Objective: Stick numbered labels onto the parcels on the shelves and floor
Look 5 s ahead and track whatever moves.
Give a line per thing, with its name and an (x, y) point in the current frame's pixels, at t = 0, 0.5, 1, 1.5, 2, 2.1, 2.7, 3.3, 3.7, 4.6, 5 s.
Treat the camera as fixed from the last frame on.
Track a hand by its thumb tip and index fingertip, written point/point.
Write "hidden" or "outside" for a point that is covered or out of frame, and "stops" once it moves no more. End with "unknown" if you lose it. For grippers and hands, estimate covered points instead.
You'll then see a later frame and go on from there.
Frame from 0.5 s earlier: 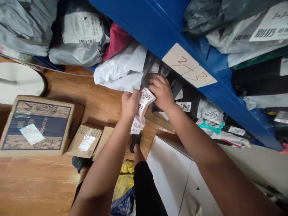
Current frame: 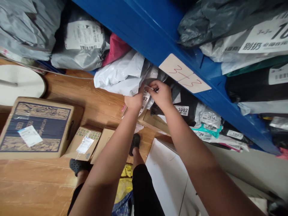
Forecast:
strip of numbered labels: (143, 104) (143, 103) (142, 101) (142, 99) (139, 90) (139, 91) (137, 91) (139, 91) (141, 93) (141, 122) (133, 120)
pale grey plastic mailer: (122, 76) (120, 75) (119, 74) (117, 73) (115, 66) (116, 67) (119, 66) (119, 66) (120, 77) stops
single white numbered label: hidden hidden hidden hidden hidden hidden hidden hidden hidden (146, 109) (154, 79)
right hand: (147, 87)/(149, 86) (148, 86)/(148, 86) (148, 85)/(147, 87) (151, 79)/(148, 73) (153, 84)/(146, 84) (153, 88)/(147, 91) (150, 93)/(146, 96) (150, 94)/(146, 94) (140, 104)/(143, 88) (154, 104)/(153, 107) (150, 82)/(153, 89)

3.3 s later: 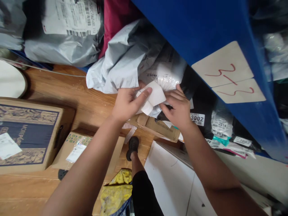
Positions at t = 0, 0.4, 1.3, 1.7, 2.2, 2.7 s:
strip of numbered labels: (152, 97) (155, 101) (158, 144) (146, 142) hidden hidden
pale grey plastic mailer: (120, 63) (120, 77) stops
single white numbered label: hidden hidden (165, 126) (174, 83) hidden hidden
left hand: (152, 91)/(147, 99) (151, 95)/(148, 107) (161, 136)/(158, 124) (148, 140)/(134, 117) unknown
right hand: (164, 101)/(158, 100) (159, 120)/(166, 97) (184, 122)/(178, 125) (170, 86)/(170, 95) (166, 91)/(180, 91) unknown

